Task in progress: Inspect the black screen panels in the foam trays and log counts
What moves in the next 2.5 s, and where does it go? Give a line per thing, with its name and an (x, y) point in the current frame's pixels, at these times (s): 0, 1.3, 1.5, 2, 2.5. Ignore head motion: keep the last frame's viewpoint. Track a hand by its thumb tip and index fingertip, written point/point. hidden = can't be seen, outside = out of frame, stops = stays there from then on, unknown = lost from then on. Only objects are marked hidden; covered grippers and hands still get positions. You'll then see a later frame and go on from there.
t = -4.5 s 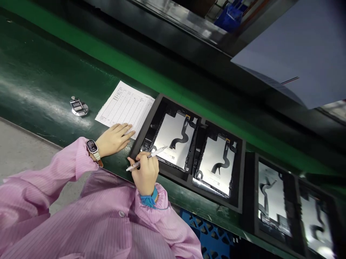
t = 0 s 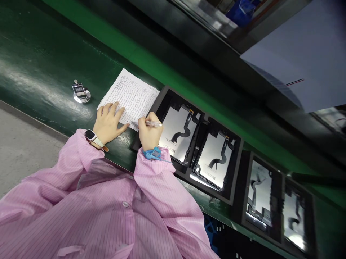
silver-white pen: (150, 123) (131, 118) (131, 118) (131, 118) hidden
chrome tally counter: (81, 93) (121, 109) (123, 108) (131, 108) (131, 108)
black screen panel with silver back: (179, 133) (179, 133) (179, 133) (179, 129) (191, 160)
left hand: (127, 123)/(124, 109) (126, 115)/(126, 101) (122, 116)/(120, 86) (164, 146)/(163, 134) (175, 106)/(180, 122)
right hand: (144, 117)/(147, 127) (144, 128)/(140, 118) (177, 144)/(186, 136) (180, 139)/(189, 135) (233, 144)/(220, 151)

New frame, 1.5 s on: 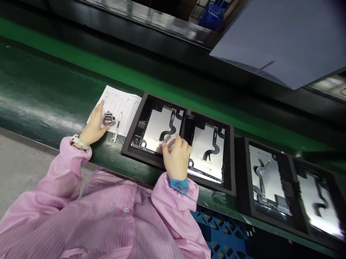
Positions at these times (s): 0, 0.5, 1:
black screen panel with silver back: (163, 131) (164, 129) (166, 153)
left hand: (110, 126)/(104, 102) (150, 146)/(149, 137) (141, 109)/(154, 122)
right hand: (165, 143)/(173, 135) (166, 138)/(177, 133) (201, 132)/(196, 141)

